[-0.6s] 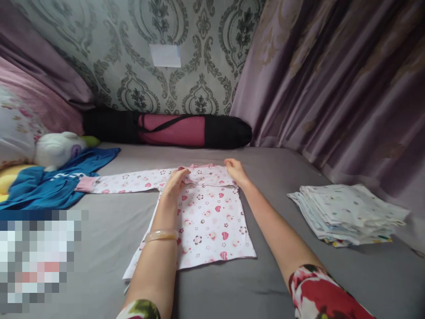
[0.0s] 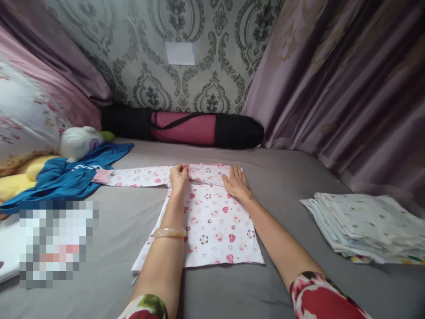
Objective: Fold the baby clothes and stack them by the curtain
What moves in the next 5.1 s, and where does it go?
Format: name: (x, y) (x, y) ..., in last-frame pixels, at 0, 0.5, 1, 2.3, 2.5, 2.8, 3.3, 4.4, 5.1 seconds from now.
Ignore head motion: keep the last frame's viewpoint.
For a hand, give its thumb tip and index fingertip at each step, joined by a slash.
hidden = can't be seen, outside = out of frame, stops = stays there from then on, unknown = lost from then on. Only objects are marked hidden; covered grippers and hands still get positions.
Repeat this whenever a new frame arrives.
left hand: (187, 167)/(188, 168) (181, 168)/(182, 159) (184, 167)/(186, 160) (203, 176)/(197, 170) (203, 176)/(197, 170) (203, 176)/(197, 170) (200, 172)/(200, 165) (200, 175)/(193, 171) (165, 160)/(160, 146)
right hand: (224, 175)/(232, 167) (219, 174)/(225, 164) (188, 182)/(188, 169) (217, 203)/(220, 193) (221, 202)/(234, 190) (227, 206)/(243, 195) (229, 181)/(234, 173) (233, 232)/(228, 211) (269, 298)/(250, 275)

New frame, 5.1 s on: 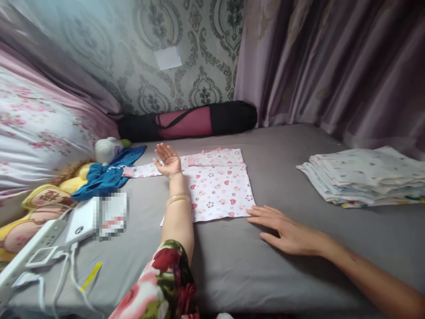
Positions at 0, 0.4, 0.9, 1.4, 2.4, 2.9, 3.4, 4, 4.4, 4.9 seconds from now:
white baby shirt with pink print: (212, 183) (212, 183) (212, 183) (212, 183) (215, 188) (214, 188) (210, 184) (198, 177) (200, 179) (211, 184)
left hand: (171, 150)/(165, 140) (167, 147)/(158, 135) (116, 139)/(129, 130) (187, 161)/(191, 158) (140, 165)/(138, 163) (130, 169)/(127, 171) (125, 154)/(121, 157) (136, 127)/(128, 130) (170, 122)/(166, 128) (206, 143)/(209, 142)
right hand: (261, 233)/(247, 222) (207, 219)/(197, 207) (187, 222)/(180, 211) (202, 165)/(203, 157) (225, 152)/(228, 147) (193, 161)/(193, 159) (181, 163)/(185, 162) (178, 169)/(183, 156) (197, 148)/(194, 150) (229, 146)/(212, 149)

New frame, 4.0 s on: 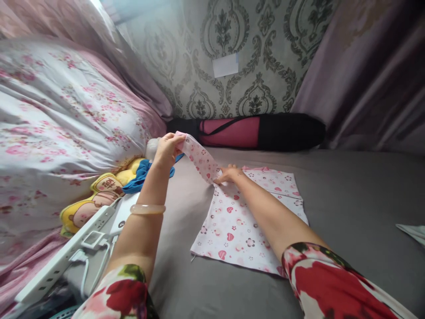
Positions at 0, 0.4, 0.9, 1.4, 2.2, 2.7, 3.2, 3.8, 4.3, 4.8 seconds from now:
left hand: (186, 137)/(178, 138) (221, 135)/(214, 141) (256, 164)/(258, 162) (221, 180)/(221, 169) (229, 179)/(231, 167) (241, 180)/(239, 174) (239, 179)/(231, 171) (235, 182)/(234, 175) (225, 173)/(221, 169) (215, 173)/(211, 168)
right hand: (215, 183)/(221, 168) (240, 165)/(235, 165) (282, 169)/(257, 168) (275, 171)/(265, 168) (288, 177)/(288, 167) (245, 185)/(242, 176) (257, 182)/(271, 175) (271, 181)/(271, 179) (259, 178)/(263, 170) (238, 179)/(241, 170)

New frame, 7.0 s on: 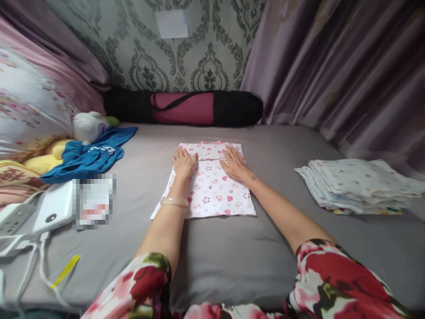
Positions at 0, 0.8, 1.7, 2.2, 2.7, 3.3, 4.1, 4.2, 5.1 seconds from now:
white baby shirt with pink print: (209, 177) (209, 177) (210, 180) (210, 171) (207, 163) (208, 158) stops
left hand: (195, 154)/(185, 150) (209, 213)/(214, 198) (159, 217)/(173, 212) (160, 184)/(162, 184) unknown
right hand: (221, 162)/(223, 151) (249, 220)/(236, 214) (257, 212)/(243, 207) (256, 187)/(250, 184) (245, 153)/(242, 152) (239, 145)/(240, 145) (239, 146)/(240, 149) (239, 146)/(240, 149) (228, 144)/(228, 144)

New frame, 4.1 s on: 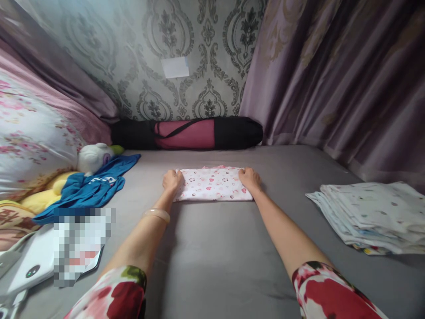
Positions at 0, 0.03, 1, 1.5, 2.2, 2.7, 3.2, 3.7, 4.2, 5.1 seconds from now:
left hand: (179, 171)/(179, 177) (179, 171)/(179, 177) (190, 175)/(186, 174) (207, 189)/(204, 179) (206, 181)/(207, 173) (196, 187)/(191, 180) (195, 187)/(190, 180) (192, 186)/(190, 181) (194, 187)/(191, 180) (194, 188)/(194, 182)
right hand: (242, 171)/(244, 174) (242, 171)/(244, 174) (231, 171)/(231, 169) (210, 186)/(208, 176) (209, 181)/(208, 172) (219, 182)/(221, 172) (227, 180)/(230, 171) (234, 178)/(237, 171) (226, 177)/(229, 168) (204, 179)/(207, 170)

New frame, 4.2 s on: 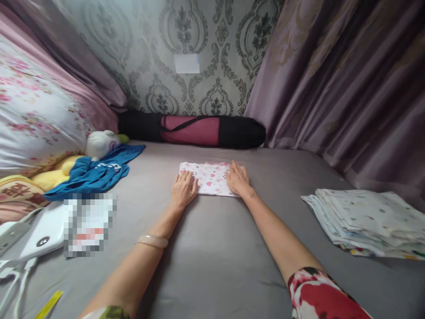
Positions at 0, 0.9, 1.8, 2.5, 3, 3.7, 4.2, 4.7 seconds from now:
left hand: (196, 180)/(193, 174) (196, 181)/(196, 175) (174, 177)/(176, 169) (167, 172)/(172, 169) (173, 172)/(175, 168) (212, 177)/(212, 170) (201, 174)/(199, 167) (193, 168)/(195, 166)
right hand: (227, 173)/(230, 165) (206, 173)/(209, 165) (189, 174)/(194, 165) (175, 172)/(179, 165) (194, 170)/(193, 164) (214, 177)/(214, 169) (228, 175)/(232, 167) (231, 170)/(234, 166)

